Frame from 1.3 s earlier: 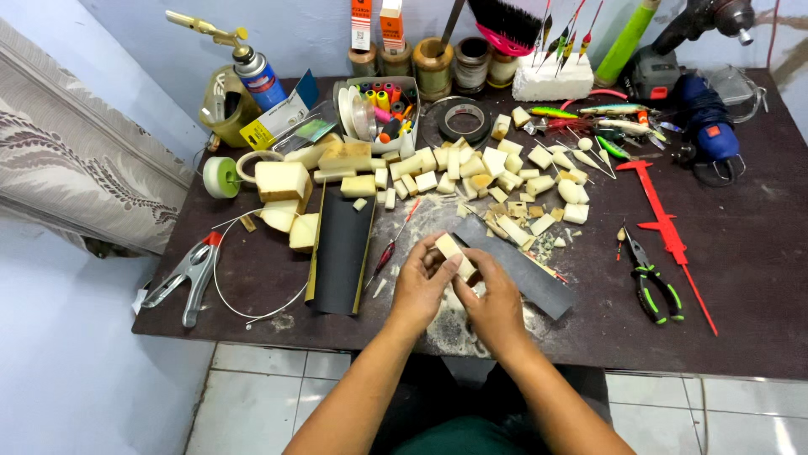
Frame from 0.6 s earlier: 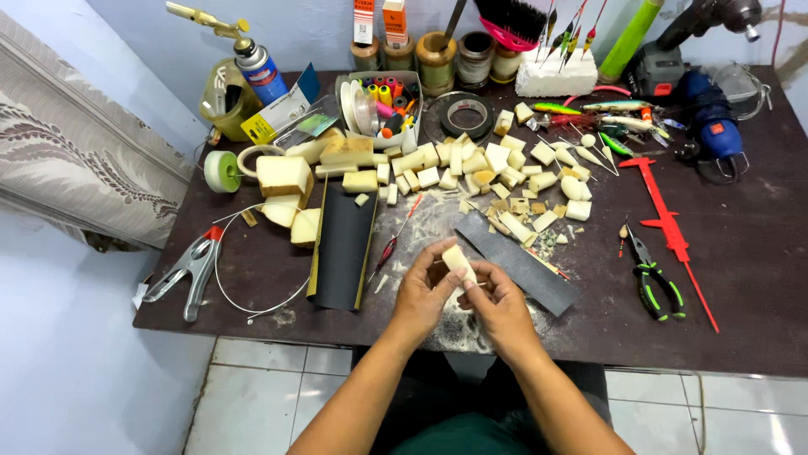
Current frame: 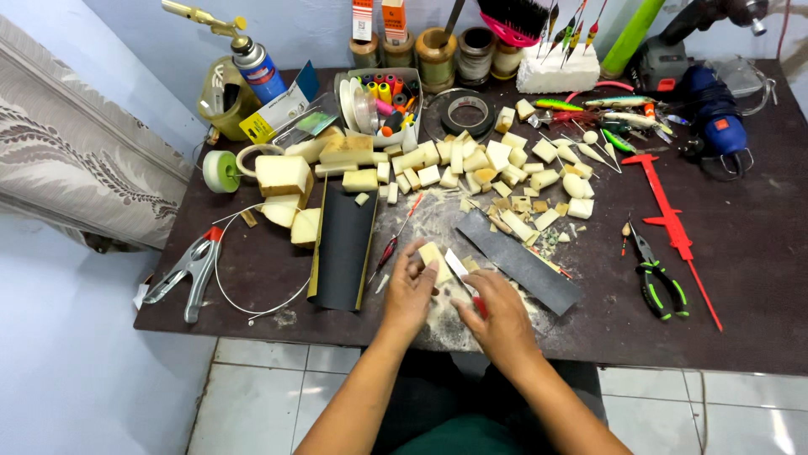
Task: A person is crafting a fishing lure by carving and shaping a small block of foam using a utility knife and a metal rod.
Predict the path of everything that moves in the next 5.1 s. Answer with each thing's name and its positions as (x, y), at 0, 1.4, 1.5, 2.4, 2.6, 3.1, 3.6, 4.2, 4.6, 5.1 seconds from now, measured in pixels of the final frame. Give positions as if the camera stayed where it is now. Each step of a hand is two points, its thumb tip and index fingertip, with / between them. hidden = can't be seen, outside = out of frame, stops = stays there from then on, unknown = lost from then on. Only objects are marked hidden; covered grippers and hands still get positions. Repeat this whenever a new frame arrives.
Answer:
small pale foam block: (434, 262) (421, 232) (429, 237) (468, 266) (463, 267) (451, 260) (410, 281) (436, 301) (414, 286) (431, 278)
slender tan fishing float with red tip: (510, 233) (520, 223) (517, 220) (480, 259) (476, 258) (532, 237) (538, 222) (546, 201) stops
flat gray sandpaper strip: (518, 262) (518, 262) (518, 262) (518, 262) (518, 262) (518, 262) (518, 262) (518, 262) (513, 250) (523, 242)
left hand: (440, 268)/(425, 242) (413, 231)/(402, 206) (425, 239)/(416, 215) (467, 271)/(460, 253) (466, 271)/(459, 252) (449, 261)/(444, 244) (405, 280)/(402, 259) (434, 303)/(432, 282) (412, 289)/(406, 268) (430, 280)/(424, 257)
right hand: (456, 302)/(465, 276) (513, 237)/(507, 224) (514, 231)/(507, 221) (484, 242)/(483, 240) (480, 241)/(478, 242) (533, 206)/(522, 205) (556, 230)/(559, 223) (521, 229)/(527, 232) (536, 262)/(542, 255) (533, 273)/(547, 260)

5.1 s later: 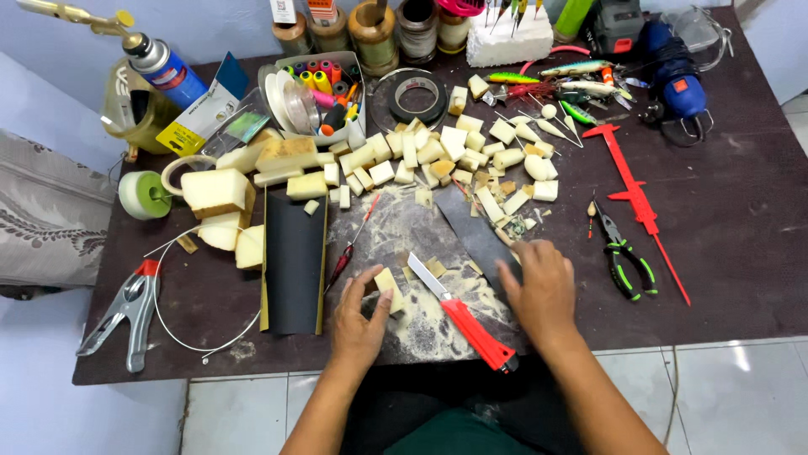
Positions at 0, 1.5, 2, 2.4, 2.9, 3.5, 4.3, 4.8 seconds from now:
small pale foam block: (389, 291) (379, 262) (390, 266) (374, 266) (362, 256) (368, 239) (402, 254) (381, 244)
flat gray sandpaper strip: (482, 240) (523, 205) (536, 216) stops
thin pale rod: hidden (488, 226) (486, 218) (470, 224) (454, 226) (427, 293) (446, 263) (455, 282)
left hand: (388, 294)/(379, 268) (382, 263)/(372, 242) (392, 268)/(382, 246) (373, 268)/(362, 244) (352, 253)/(350, 229) (348, 233)/(362, 219) (386, 249)/(391, 232) (368, 240)/(364, 216)
right hand: (497, 269)/(509, 254) (514, 227)/(527, 208) (485, 230)/(493, 230) (467, 236)/(478, 233) (453, 244)/(441, 228) (436, 295)/(419, 291) (432, 267)/(426, 267) (462, 301)/(455, 250)

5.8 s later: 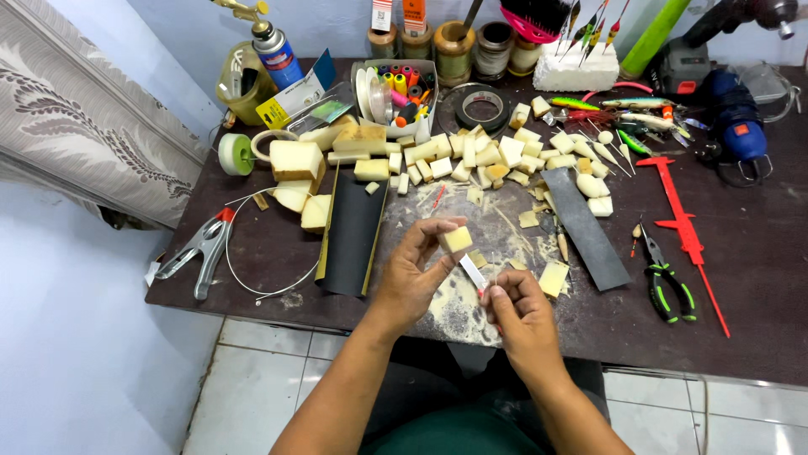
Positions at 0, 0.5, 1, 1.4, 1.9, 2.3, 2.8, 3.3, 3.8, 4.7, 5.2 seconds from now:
small pale foam block: (456, 240) (420, 238) (416, 236) (421, 237) (436, 236) (452, 247) (452, 250) (454, 251) stops
thin pale rod: (487, 292) (462, 329) (456, 330) (454, 335) (497, 298) (520, 293) (507, 301) (505, 302) (504, 300) (507, 303) (502, 311)
left hand: (462, 256)/(455, 234) (408, 232)/(411, 220) (399, 232)/(406, 225) (404, 232)/(409, 225) (420, 227)/(431, 229) (436, 240)/(445, 241) (436, 242)/(444, 241) (438, 244)/(444, 244) stops
right hand: (495, 289)/(495, 286) (469, 325)/(462, 322) (459, 335)/(444, 334) (454, 336)/(449, 332) (483, 305)/(475, 301) (493, 284)/(488, 272) (482, 289)/(478, 274) (480, 289)/(478, 277) (480, 290)/(476, 276) (481, 290)/(483, 283) (476, 293)/(478, 288)

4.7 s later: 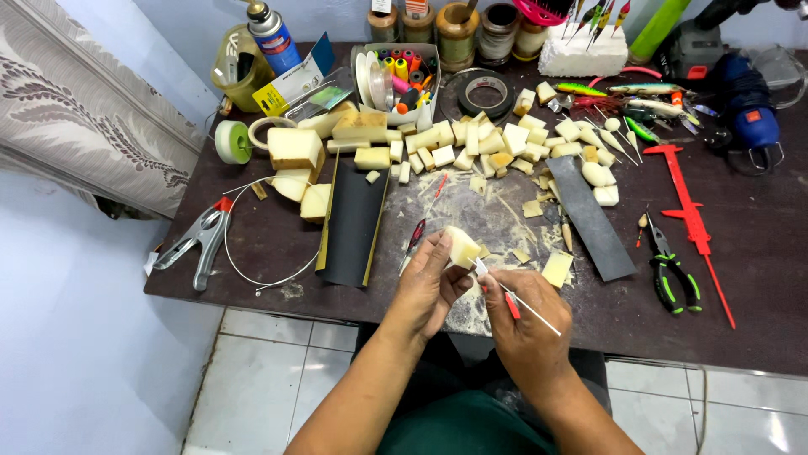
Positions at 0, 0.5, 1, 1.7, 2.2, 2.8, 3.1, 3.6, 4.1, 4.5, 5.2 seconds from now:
small pale foam block: (461, 246) (459, 248) (461, 249) (463, 250) (465, 251) (467, 253) (468, 254) (451, 223) (467, 222) (473, 222) (483, 228)
thin pale rod: (515, 297) (510, 305) (513, 311) (517, 314) (514, 318) (514, 321) (513, 319) (494, 300) (486, 305) (486, 300) (493, 297)
left hand: (447, 239)/(453, 236) (444, 240)/(449, 235) (446, 241)/(449, 236) (449, 242)/(452, 237) (450, 244)/(454, 237) (453, 245)/(457, 238) (455, 246)/(457, 239) (442, 218)/(438, 204) (450, 214)/(460, 202) (465, 223)/(467, 196) (491, 234)/(485, 201)
right hand: (488, 284)/(490, 276) (483, 287)/(485, 282) (483, 286)/(488, 297) (483, 289)/(485, 289) (483, 291)/(486, 293) (480, 290)/(485, 294) (481, 288)/(495, 307) (511, 298)/(501, 283) (483, 304)/(483, 307) (483, 303)/(484, 309) (489, 296)/(489, 308)

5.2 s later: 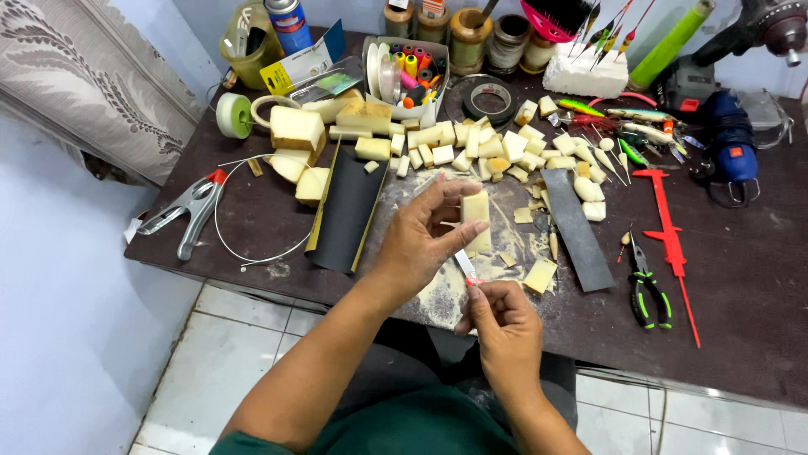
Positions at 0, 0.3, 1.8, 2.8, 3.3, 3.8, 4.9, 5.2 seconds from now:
small pale foam block: (476, 221) (477, 221) (498, 202) (495, 192) (486, 203) (486, 205) (486, 197) (486, 199)
thin pale rod: (477, 291) (476, 289) (489, 249) (486, 250) (481, 256) (483, 270) stops
left hand: (483, 228)/(481, 195) (485, 227)/(481, 195) (507, 207)/(504, 173) (502, 196)/(497, 160) (485, 198)/(486, 172) stops
right hand: (474, 289)/(472, 301) (477, 291)/(467, 297) (486, 243)/(485, 246) (483, 243)/(490, 247) (479, 249)/(478, 256) (486, 252)/(477, 257) (482, 270)/(479, 281) (483, 269)/(480, 278)

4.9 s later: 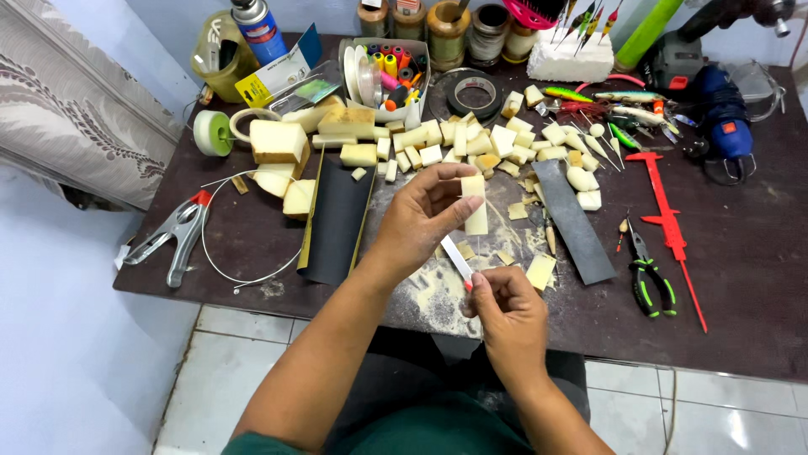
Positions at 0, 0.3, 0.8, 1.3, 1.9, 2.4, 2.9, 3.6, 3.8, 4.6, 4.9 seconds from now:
small pale foam block: (475, 203) (474, 205) (475, 207) (475, 209) (479, 219) stops
left hand: (477, 204)/(476, 178) (476, 201)/(477, 179) (476, 199)/(478, 179) (478, 209)/(480, 183) (483, 221)/(485, 193) stops
right hand: (477, 278)/(475, 289) (478, 277)/(475, 287) (478, 277)/(475, 288) (477, 274)/(472, 286) (477, 272)/(474, 286) (477, 270)/(474, 274) (477, 268)/(470, 278) stops

